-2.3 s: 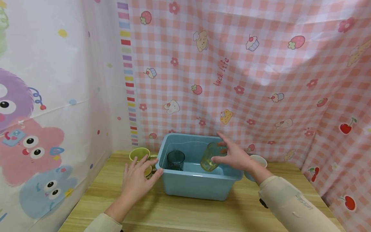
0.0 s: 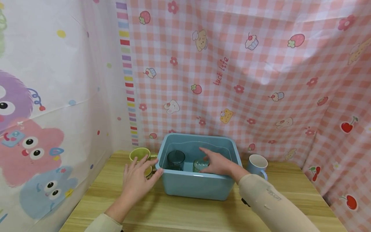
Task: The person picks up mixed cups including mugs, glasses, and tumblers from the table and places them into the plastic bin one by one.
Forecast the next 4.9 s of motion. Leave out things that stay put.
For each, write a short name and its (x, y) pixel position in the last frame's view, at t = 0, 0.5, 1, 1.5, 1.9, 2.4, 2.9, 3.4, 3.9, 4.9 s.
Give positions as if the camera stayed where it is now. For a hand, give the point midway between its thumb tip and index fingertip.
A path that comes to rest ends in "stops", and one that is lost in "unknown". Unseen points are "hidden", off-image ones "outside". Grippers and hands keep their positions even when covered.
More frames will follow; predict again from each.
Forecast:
translucent yellow glass tumbler: (201, 168) (200, 169) (196, 169) stops
right hand: (198, 157) (196, 159) (193, 163) (190, 163) (189, 163) (190, 164) (192, 163) (192, 164) (191, 163) (192, 149)

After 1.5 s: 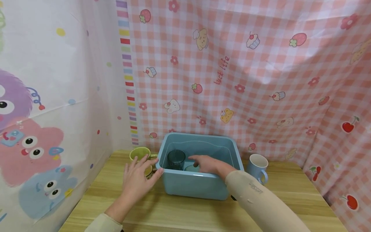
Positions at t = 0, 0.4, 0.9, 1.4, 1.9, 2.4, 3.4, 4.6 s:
right hand: (191, 163) (189, 163) (190, 163) (192, 163) (192, 163) (191, 163) (193, 149) (231, 137)

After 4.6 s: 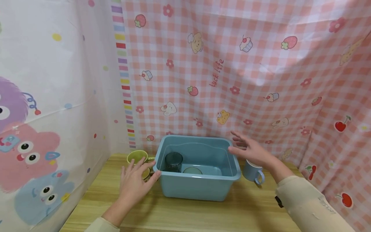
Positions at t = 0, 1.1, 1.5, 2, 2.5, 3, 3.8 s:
right hand: (227, 138) (244, 139) (250, 140) (259, 145) (263, 154) (261, 163) (258, 167)

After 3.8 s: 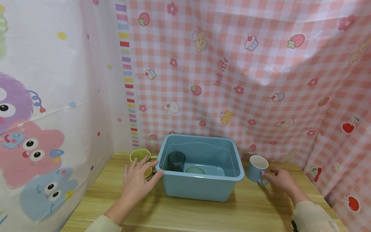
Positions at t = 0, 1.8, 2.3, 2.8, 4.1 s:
blue mug with white interior: (257, 169) (259, 169) (259, 169) (259, 169) (265, 164)

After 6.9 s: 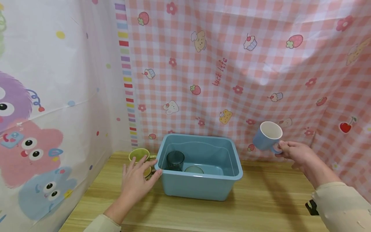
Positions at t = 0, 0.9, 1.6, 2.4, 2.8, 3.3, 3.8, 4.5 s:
blue mug with white interior: (267, 136) (258, 131) (249, 127) (234, 126) (225, 126) (217, 130) (214, 132) (207, 135)
right hand: (272, 143) (264, 137) (255, 134) (240, 132) (232, 132) (224, 135) (221, 138) (214, 140)

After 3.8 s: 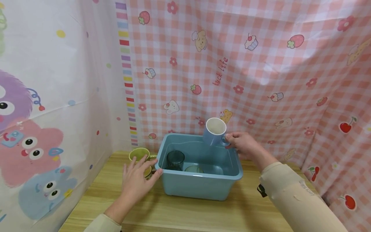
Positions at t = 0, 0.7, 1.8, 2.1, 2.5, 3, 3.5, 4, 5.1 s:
blue mug with white interior: (214, 132) (207, 135) (197, 149) (195, 151) (195, 153) (195, 156) (194, 159) stops
right hand: (221, 138) (215, 139) (206, 151) (203, 152) (203, 154) (203, 157) stops

